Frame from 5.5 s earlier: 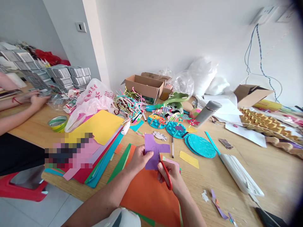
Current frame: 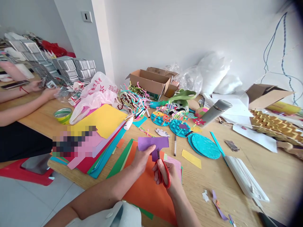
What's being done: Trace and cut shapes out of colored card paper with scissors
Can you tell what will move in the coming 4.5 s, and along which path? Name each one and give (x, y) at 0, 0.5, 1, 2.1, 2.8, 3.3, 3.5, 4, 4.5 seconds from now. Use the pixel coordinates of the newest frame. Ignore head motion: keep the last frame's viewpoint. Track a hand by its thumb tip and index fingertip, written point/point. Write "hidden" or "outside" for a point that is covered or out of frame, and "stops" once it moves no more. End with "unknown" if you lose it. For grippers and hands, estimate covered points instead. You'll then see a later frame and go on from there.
red-handled scissors: (162, 168) (163, 168) (163, 168) (166, 169) (166, 169) (165, 169) (166, 169) (166, 169) (167, 172)
purple card piece: hidden (155, 147) (156, 146) (156, 148) (156, 148) (156, 148) (156, 148) (156, 149) (150, 142)
right hand: (156, 160)/(153, 171) (157, 159)/(154, 169) (157, 160)/(156, 170) (157, 163)/(159, 174) (157, 163)/(159, 175) (157, 163)/(159, 173) (158, 162)/(159, 172) (157, 161)/(159, 174) (160, 167)/(160, 177)

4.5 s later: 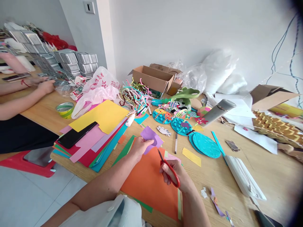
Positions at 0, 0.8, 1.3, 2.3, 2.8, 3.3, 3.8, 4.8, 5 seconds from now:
purple card piece: (151, 139) (160, 147) (160, 147) (159, 147) stops
left hand: (156, 141)/(157, 141) (163, 151)/(163, 152) (163, 151)/(164, 152) (161, 148)/(163, 147) (161, 149)/(163, 150) (160, 148)/(161, 150) (160, 150)/(160, 152) (161, 149)/(160, 151) (160, 146)/(160, 147)

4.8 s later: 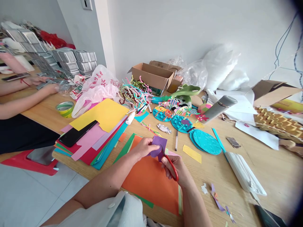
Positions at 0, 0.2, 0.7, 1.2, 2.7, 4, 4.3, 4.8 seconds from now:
right hand: (160, 158)/(162, 168) (160, 158)/(162, 169) (159, 158)/(161, 168) (160, 156)/(159, 167) (157, 166)/(159, 168) (154, 163)/(159, 165) stops

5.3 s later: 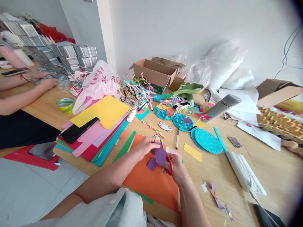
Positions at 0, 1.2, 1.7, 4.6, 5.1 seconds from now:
red-handled scissors: (169, 163) (208, 162) (184, 153) (207, 167) (197, 177)
purple card piece: (159, 157) (159, 156) (161, 157) (105, 117) (105, 117)
small rounded purple cutout: hidden (160, 138) (166, 145) (191, 153) (191, 153)
left hand: (161, 146)/(160, 148) (157, 136)/(156, 137) (162, 143)/(160, 145) (147, 184)/(154, 177) (144, 197)/(146, 188)
right hand: (157, 162)/(160, 164) (198, 150)/(196, 152) (174, 147)/(177, 145) (199, 159)/(201, 158) (187, 170)/(190, 169)

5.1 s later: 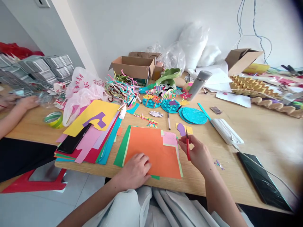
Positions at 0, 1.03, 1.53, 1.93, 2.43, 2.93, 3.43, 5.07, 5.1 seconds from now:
red-handled scissors: (188, 145) hidden hidden hidden (195, 159) (209, 179) (197, 167) (157, 146) (156, 144)
black smartphone: (74, 139) (74, 139) (73, 142) (70, 148) stops
orange card sheet: (152, 151) (152, 151) (152, 151) (152, 151) (152, 151) (152, 151) (152, 151) (134, 110) (133, 110)
left hand: (150, 176)/(150, 169) (89, 154)/(74, 145) (73, 152)/(53, 141) (68, 160)/(44, 150) (96, 161)/(86, 151) (170, 178)/(169, 176) (165, 169)/(166, 173) (123, 108)/(129, 103) (122, 108)/(129, 103)

